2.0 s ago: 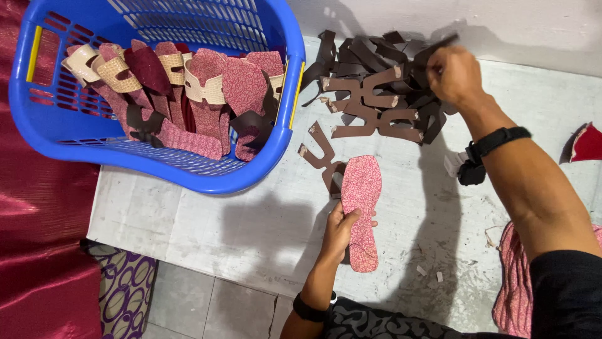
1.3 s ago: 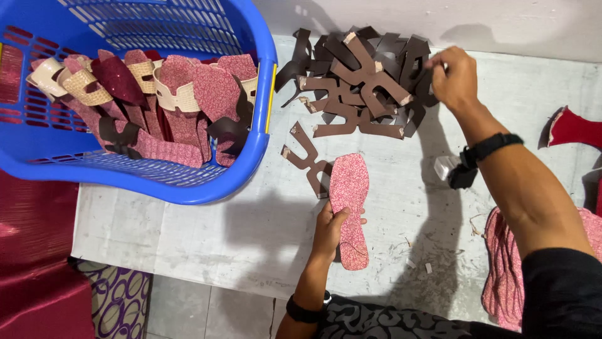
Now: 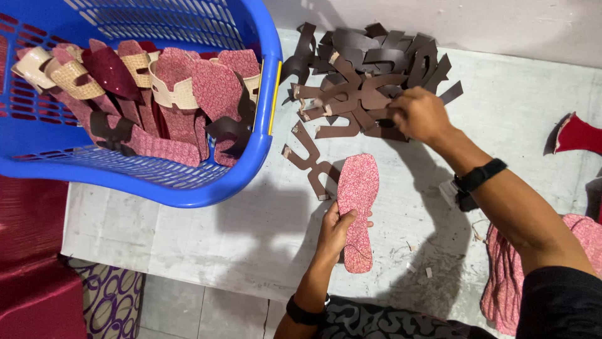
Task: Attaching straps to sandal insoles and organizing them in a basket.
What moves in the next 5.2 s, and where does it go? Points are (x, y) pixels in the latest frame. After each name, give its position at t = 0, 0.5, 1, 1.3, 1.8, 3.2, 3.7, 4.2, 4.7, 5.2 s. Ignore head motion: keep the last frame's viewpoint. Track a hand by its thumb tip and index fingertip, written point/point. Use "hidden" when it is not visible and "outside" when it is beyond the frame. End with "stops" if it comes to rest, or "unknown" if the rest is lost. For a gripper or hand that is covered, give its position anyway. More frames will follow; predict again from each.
brown H-shaped strap: hidden hidden (394, 49) (398, 26) (377, 92) hidden hidden hidden hidden hidden
right hand: (397, 115)/(394, 105) (439, 65)/(427, 63) (398, 63)/(396, 45) (404, 48)/(413, 40) (436, 82)/(432, 75) (388, 70)/(379, 46) (381, 83)/(386, 66) (392, 131)/(386, 122) (398, 94)/(391, 78) (408, 126)/(394, 112)

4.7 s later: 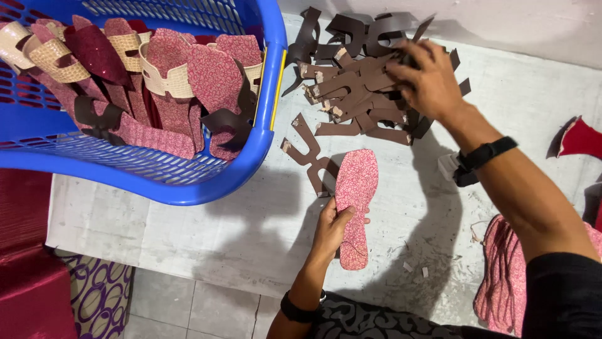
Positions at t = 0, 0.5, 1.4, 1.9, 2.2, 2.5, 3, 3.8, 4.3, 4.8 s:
dark grey-brown H-shaped strap: hidden hidden hidden (370, 131) (360, 147) stops
bunch of brown straps: hidden (372, 88) (356, 96) (359, 87) (359, 87) (362, 91) (370, 107) (387, 100) (369, 115) (369, 112)
right hand: (400, 87)/(394, 69) (408, 120)/(394, 106) (371, 119)/(354, 98) (375, 130)/(368, 124) (383, 123)/(380, 120) (386, 101)/(365, 71) (393, 108)/(381, 76) (406, 105)/(397, 84) (387, 132)/(378, 100) (384, 128)/(382, 96)

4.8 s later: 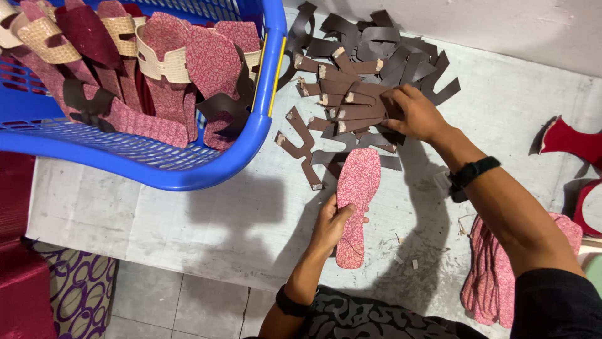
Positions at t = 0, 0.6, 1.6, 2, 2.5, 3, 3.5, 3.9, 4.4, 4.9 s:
pink patterned insole: (355, 207) (353, 207) (357, 205) (362, 205) (365, 204) (358, 215) (359, 232) (396, 261) (436, 304) (469, 326)
dark brown H-shaped strap: hidden hidden hidden hidden (442, 108) (445, 111) (475, 130) (522, 214) (492, 316) (527, 336)
light brown H-shaped strap: hidden (392, 112) (478, 107) (501, 85) (392, 81) stops
bunch of brown straps: (374, 108) (377, 109) (450, 101) (450, 101) hidden hidden hidden hidden hidden hidden
left hand: (353, 205)/(357, 193) (352, 206)/(355, 194) (355, 205)/(358, 193) (361, 203)/(365, 193) (364, 205)/(367, 192) (358, 215)/(360, 203) (358, 234)/(361, 216) (394, 263)/(400, 243) (432, 306)/(438, 292) (463, 334)/(464, 313)
right hand: (386, 126)/(386, 94) (396, 132)/(409, 118) (498, 106)/(495, 103) (526, 85)/(515, 79) (431, 109)/(436, 92) (426, 120)/(451, 101) (482, 135)/(479, 132) (532, 208)/(519, 203) (504, 308)/(496, 303) (541, 331)/(528, 325)

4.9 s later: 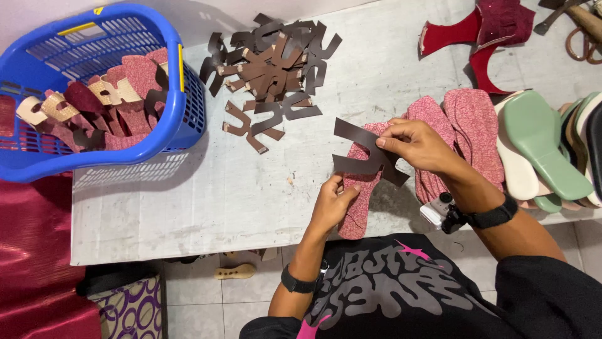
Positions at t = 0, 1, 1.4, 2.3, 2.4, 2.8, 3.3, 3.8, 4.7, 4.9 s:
pink patterned insole: (363, 181) (380, 189) (376, 186) (369, 178) (364, 173) (379, 155) (382, 153) (385, 159) (373, 192) (368, 200)
dark brown H-shaped strap: (379, 153) (385, 175) (378, 170) (371, 160) (373, 157) (389, 166) (398, 174) (398, 177) (394, 187) (393, 195)
left hand: (357, 187)/(358, 174) (371, 169)/(366, 151) (364, 163)/(359, 149) (353, 155)/(349, 146) (350, 153)/(346, 144) (365, 155)/(365, 148) (361, 166)/(377, 159) (366, 166)/(376, 163) (377, 167)/(379, 159) (377, 174)/(381, 164)
right hand: (378, 142)/(379, 148) (386, 164)/(386, 165) (379, 160)/(378, 156) (374, 151)/(375, 146) (386, 137)/(391, 128) (406, 138)/(406, 116) (420, 149)/(413, 130) (415, 166)/(403, 150) (394, 172)/(394, 165) (388, 177)/(386, 174)

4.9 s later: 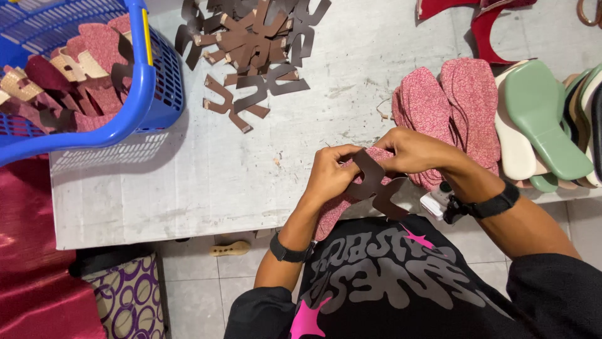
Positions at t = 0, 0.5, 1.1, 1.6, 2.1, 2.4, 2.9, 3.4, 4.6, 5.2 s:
pink patterned insole: (350, 191) (346, 188) (347, 190) (346, 193) (343, 196) (342, 197) (340, 177) (338, 178) (332, 186) (328, 182)
dark brown H-shaped strap: (376, 186) (370, 176) (370, 176) (371, 180) (370, 183) (366, 184) (361, 172) (359, 171) (340, 173) (337, 165)
left hand: (359, 163)/(364, 152) (356, 156)/(358, 149) (357, 156)/(361, 148) (354, 161)/(359, 153) (354, 165)/(358, 157) (346, 164)/(351, 155) (329, 178)/(319, 155) (325, 173)/(325, 151) (320, 176)/(321, 172) (310, 181)/(317, 161)
right hand: (371, 166)/(370, 162) (367, 161)/(363, 161) (368, 161)/(366, 161) (370, 165)/(365, 164) (370, 170)/(368, 170) (370, 171)/(368, 173) (371, 155)/(366, 157) (367, 155)/(361, 154) (349, 159)/(345, 157) (346, 150)/(341, 147)

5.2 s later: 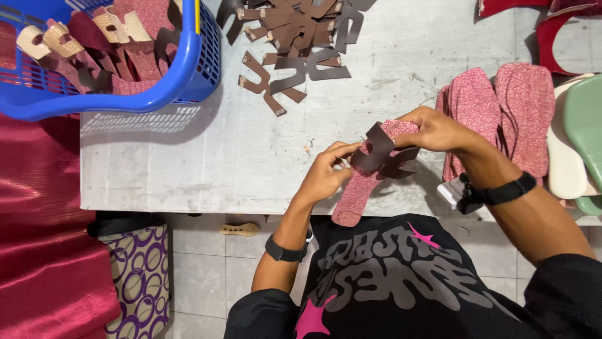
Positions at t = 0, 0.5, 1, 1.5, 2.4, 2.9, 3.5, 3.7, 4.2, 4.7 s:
pink patterned insole: (371, 173) (350, 169) (315, 177) (293, 191) (293, 179) (307, 170) (313, 165) (310, 161) (310, 157) (296, 165)
dark brown H-shaped strap: (382, 156) (355, 154) (318, 164) (284, 180) (278, 156) (292, 150) (298, 154) (296, 151) (298, 148) (295, 160)
left hand: (352, 170)/(363, 151) (334, 147)/(337, 150) (299, 155)/(310, 153) (274, 145)/(286, 153) (267, 131)/(281, 134) (278, 131)/(294, 130) (281, 140)/(295, 133) (282, 141)/(296, 133) (286, 135)/(294, 136) (288, 148)/(297, 141)
right hand: (394, 143)/(387, 139) (357, 136)/(354, 132) (316, 150)/(313, 147) (284, 169)/(296, 154) (300, 172)/(305, 151) (308, 159)/(315, 136) (318, 154)/(315, 155) (312, 150)/(310, 142) (316, 144)/(313, 140) (306, 144)/(301, 128)

